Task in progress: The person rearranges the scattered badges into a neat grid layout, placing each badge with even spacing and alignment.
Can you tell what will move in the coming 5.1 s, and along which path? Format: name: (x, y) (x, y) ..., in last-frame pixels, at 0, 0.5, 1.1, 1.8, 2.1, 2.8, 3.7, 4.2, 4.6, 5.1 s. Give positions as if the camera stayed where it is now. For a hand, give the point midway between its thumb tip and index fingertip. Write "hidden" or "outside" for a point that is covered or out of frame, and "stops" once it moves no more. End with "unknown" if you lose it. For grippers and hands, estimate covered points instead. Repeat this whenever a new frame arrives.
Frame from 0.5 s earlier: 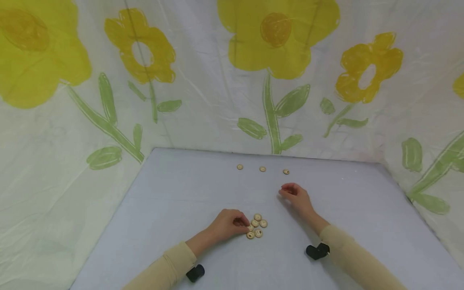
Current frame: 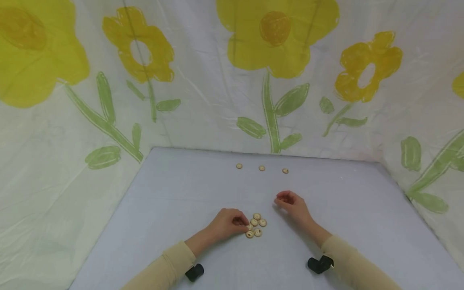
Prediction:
round wooden badge: (262, 222) (262, 222) (262, 222) (262, 222) (262, 223) (262, 223) (264, 219) (263, 213) (260, 208) (255, 201)
right hand: (274, 199) (270, 209) (265, 220) (262, 224) (260, 224) (260, 225) (261, 220) (260, 214) (257, 209) (252, 202)

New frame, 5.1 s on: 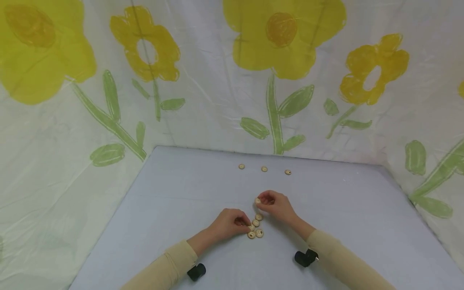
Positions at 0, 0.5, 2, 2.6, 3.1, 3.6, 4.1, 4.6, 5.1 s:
round wooden badge: (257, 201) (252, 195) (241, 183) stops
right hand: (255, 202) (250, 196) (239, 183) (238, 183) (239, 182) (244, 182) (248, 186) (251, 189) (252, 193)

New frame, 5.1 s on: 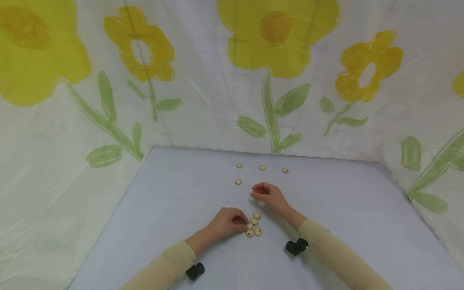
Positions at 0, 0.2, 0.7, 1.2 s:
right hand: (249, 192) (250, 194) (253, 202) (256, 210)

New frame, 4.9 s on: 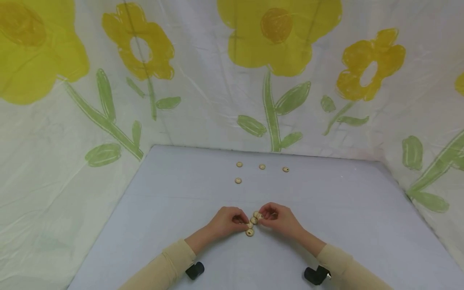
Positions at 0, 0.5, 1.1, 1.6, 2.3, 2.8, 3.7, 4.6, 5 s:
round wooden badge with dark mark: (259, 216) (260, 210) (261, 203) (261, 195) (262, 188) (262, 183) stops
right hand: (257, 217) (259, 210) (259, 203) (259, 197) (260, 189) (260, 185) (260, 182) (261, 182) (264, 182)

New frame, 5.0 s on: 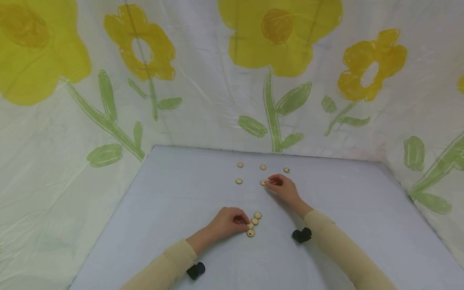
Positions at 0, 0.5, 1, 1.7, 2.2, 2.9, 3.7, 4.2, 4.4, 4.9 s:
right hand: (265, 182) (266, 185) (266, 192) (260, 204) (258, 211) (256, 215) (255, 217) (257, 216) (257, 215) (260, 212)

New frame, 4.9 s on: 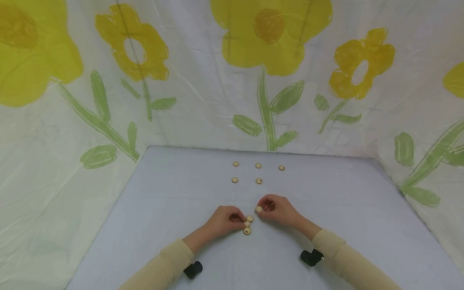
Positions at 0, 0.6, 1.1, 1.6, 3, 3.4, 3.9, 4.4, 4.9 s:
round wooden badge: (259, 209) (265, 202) (272, 194) (278, 188) (284, 183) stops
right hand: (256, 210) (263, 203) (269, 196) (276, 189) (282, 183) (282, 183) (282, 182) (285, 184) (284, 186)

